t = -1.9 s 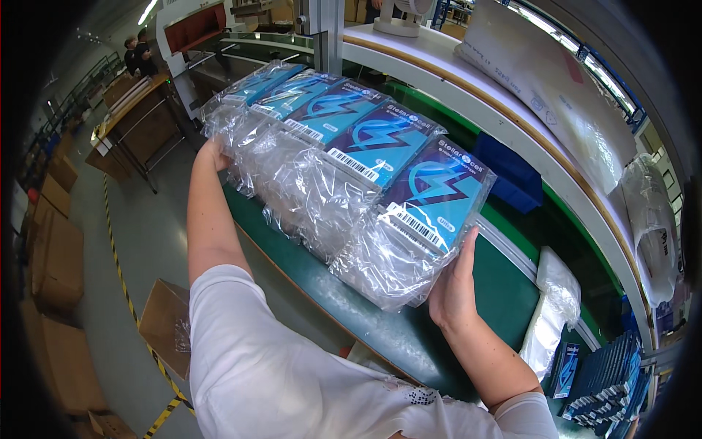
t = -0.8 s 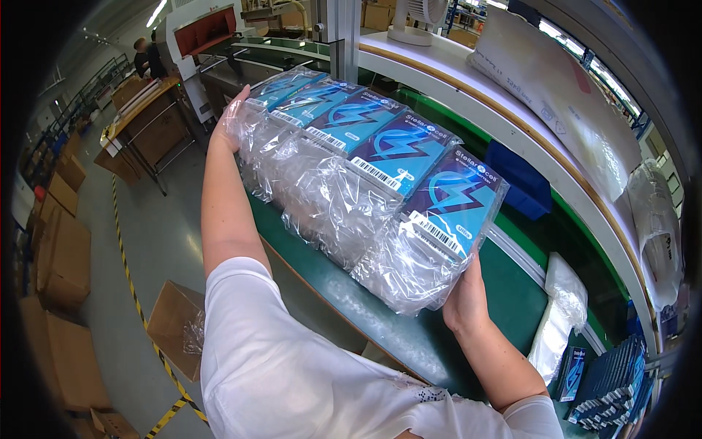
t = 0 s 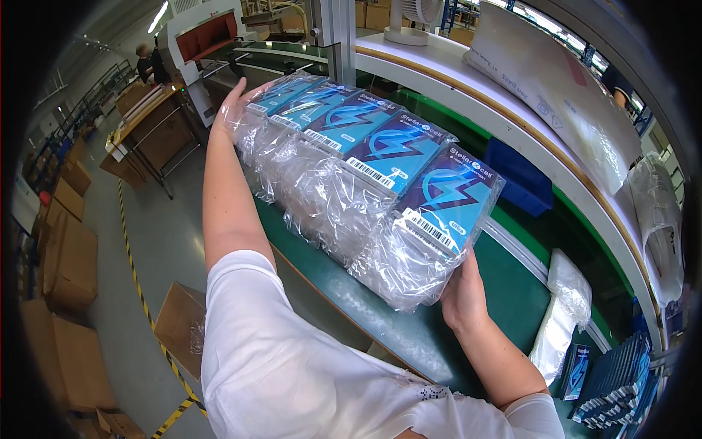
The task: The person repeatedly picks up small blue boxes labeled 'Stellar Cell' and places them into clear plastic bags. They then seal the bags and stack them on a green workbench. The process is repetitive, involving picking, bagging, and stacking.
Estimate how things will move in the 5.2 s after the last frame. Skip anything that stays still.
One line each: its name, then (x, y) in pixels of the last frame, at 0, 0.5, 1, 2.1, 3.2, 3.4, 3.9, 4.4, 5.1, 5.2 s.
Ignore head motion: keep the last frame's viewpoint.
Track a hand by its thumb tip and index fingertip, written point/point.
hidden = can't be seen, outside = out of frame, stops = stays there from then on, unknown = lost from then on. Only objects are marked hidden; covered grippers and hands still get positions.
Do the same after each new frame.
stacks of bagged blue boxes: (360, 181) (355, 181) (366, 186) (362, 189) (321, 163) stops
blue Stellar Cell box: (576, 372) (576, 372) (576, 372) (576, 372) (576, 372) (569, 369) (578, 407) (531, 394) (532, 398) (538, 387)
left hand: (245, 77)/(274, 85) (201, 107)/(233, 109) unknown
right hand: (472, 237)/(441, 232) (475, 242)/(444, 239) (481, 248)/(454, 242) (467, 252)/(442, 244) (585, 346)/(606, 337) (549, 380)/(583, 362) (594, 400)/(582, 379) (545, 390)/(538, 357) (544, 391)/(543, 362) (547, 385)/(548, 360)

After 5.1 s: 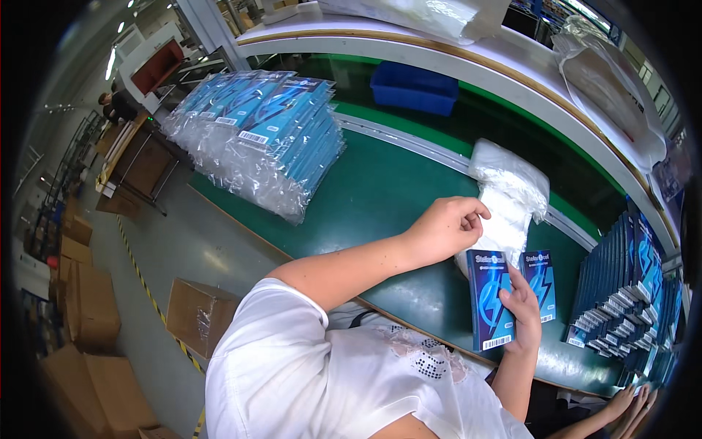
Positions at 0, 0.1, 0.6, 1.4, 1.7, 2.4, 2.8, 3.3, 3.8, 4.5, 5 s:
blue Stellar Cell box: (490, 300) (498, 288) (500, 274) (457, 233) (343, 189) (355, 184) stops
blue Stellar Cell box: (537, 285) (537, 285) (537, 285) (537, 285) (537, 285) (537, 285) (538, 293) (534, 295) (479, 322) (483, 301) (486, 278)
clear plastic bag: (499, 228) (499, 225) (514, 231) (452, 239) (342, 192) (355, 194) stops
clear plastic bag: hidden hidden hidden hidden hidden hidden (492, 251) (498, 252) (501, 250) (499, 243) (509, 238)
left hand: (479, 234)/(485, 221) (480, 234)/(487, 221) (503, 258)/(508, 244) (438, 231)/(452, 207) (356, 216)/(357, 184) (364, 219)/(368, 195) (457, 256)/(478, 255) (471, 260)/(487, 256) (476, 252)/(486, 247) (466, 248)/(469, 243) (486, 237)/(478, 229)
right hand: (504, 291)/(502, 262) (508, 285)/(509, 261) (510, 280)/(505, 289) (437, 323)/(450, 277) (459, 295)/(467, 261) (520, 295)/(563, 275) (518, 308)/(560, 293) (557, 295)/(541, 288) (499, 314)/(489, 275) (501, 292)/(503, 268) (501, 280)/(506, 269)

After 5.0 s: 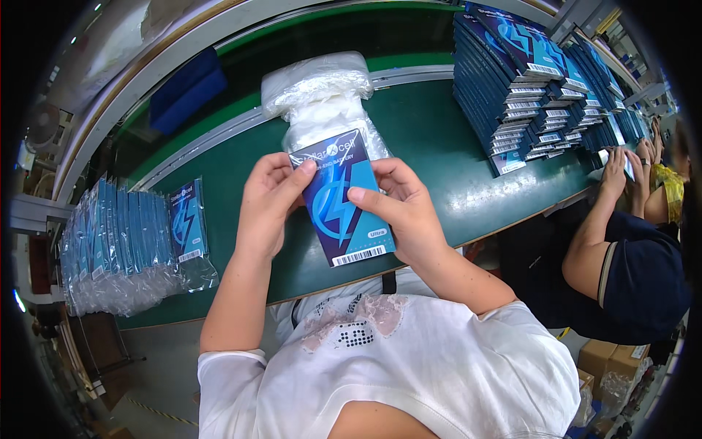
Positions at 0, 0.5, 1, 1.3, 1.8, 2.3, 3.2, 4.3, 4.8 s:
blue Stellar Cell box: (342, 199) (319, 173) (374, 189) (172, 217) (187, 222) stops
clear plastic bag: (332, 143) (316, 160) (362, 199) (173, 222) (188, 230) stops
bunch of blue Stellar Cell boxes: (497, 82) (497, 82) (497, 82) (497, 82) (497, 82) (455, 56) (446, 50) (436, 43) (433, 46)
small stack of blue Stellar Cell boxes: (491, 134) (491, 134) (491, 134) (491, 134) (484, 133) (481, 129) (503, 106) stops
left hand: (310, 163)/(305, 159) (301, 181)/(331, 158) (293, 222)/(330, 192) (182, 239)/(158, 218) (361, 88)/(341, 71) (405, 6)/(394, 22) (404, 5)/(410, 19) (414, 7)/(417, 19) (414, 8)/(417, 20)
right hand: (357, 188)/(359, 171) (353, 234)/(375, 123) (321, 278)/(310, 229) (486, 169)/(534, 155) (483, 171)/(529, 161) (477, 175)/(523, 159) (505, 162)/(548, 134) (455, 48)/(484, 38) (479, 8)/(479, 41)

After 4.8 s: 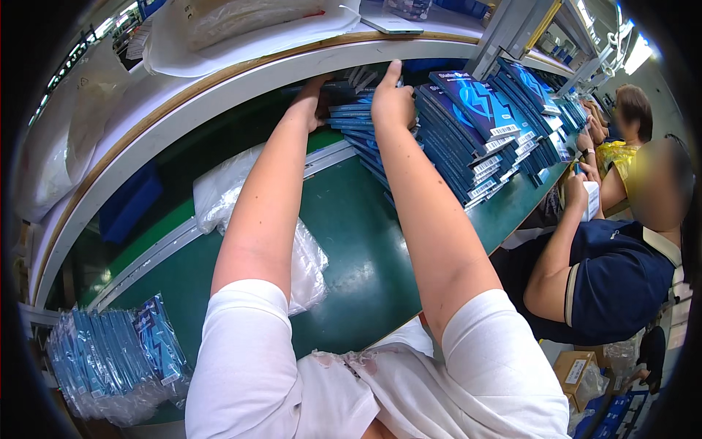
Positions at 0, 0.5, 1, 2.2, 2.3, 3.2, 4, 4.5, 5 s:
bunch of blue Stellar Cell boxes: (354, 112) (346, 115) (337, 118) (365, 148) (386, 179) (399, 269) (385, 274) stops
small stack of blue Stellar Cell boxes: (378, 170) (378, 170) (378, 170) (378, 170) (378, 170) (378, 170) (403, 192) (419, 212) (419, 203)
left hand: (331, 72)/(336, 83) (333, 82)/(334, 90) (322, 88)/(317, 94) (329, 111)/(303, 128) (355, 145)/(315, 145) (413, 263)/(399, 257) (380, 133)/(344, 141) (430, 196)/(380, 180) (398, 172)/(373, 174)
right hand: (397, 60)/(401, 92) (372, 97)/(384, 96) (359, 95)/(375, 109) (355, 168)/(359, 134) (373, 216)/(387, 142) (407, 302)/(391, 266) (461, 229)/(465, 225) (448, 224)/(454, 213) (412, 243)/(451, 187)

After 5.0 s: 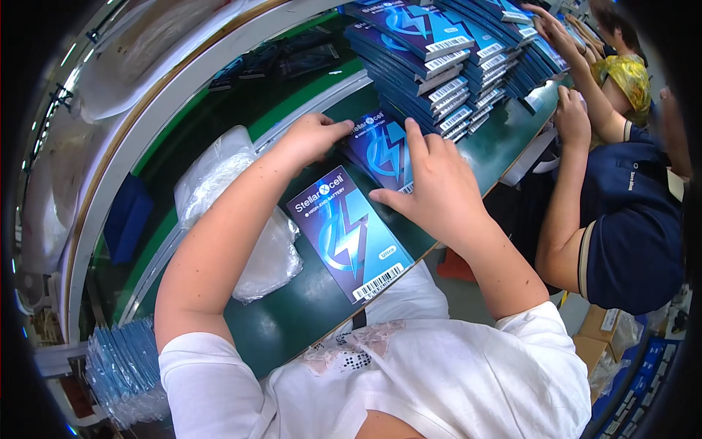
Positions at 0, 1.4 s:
left hand: (357, 124)/(339, 133) (320, 227)/(343, 222)
right hand: (382, 196)/(415, 125) (352, 238)/(359, 199)

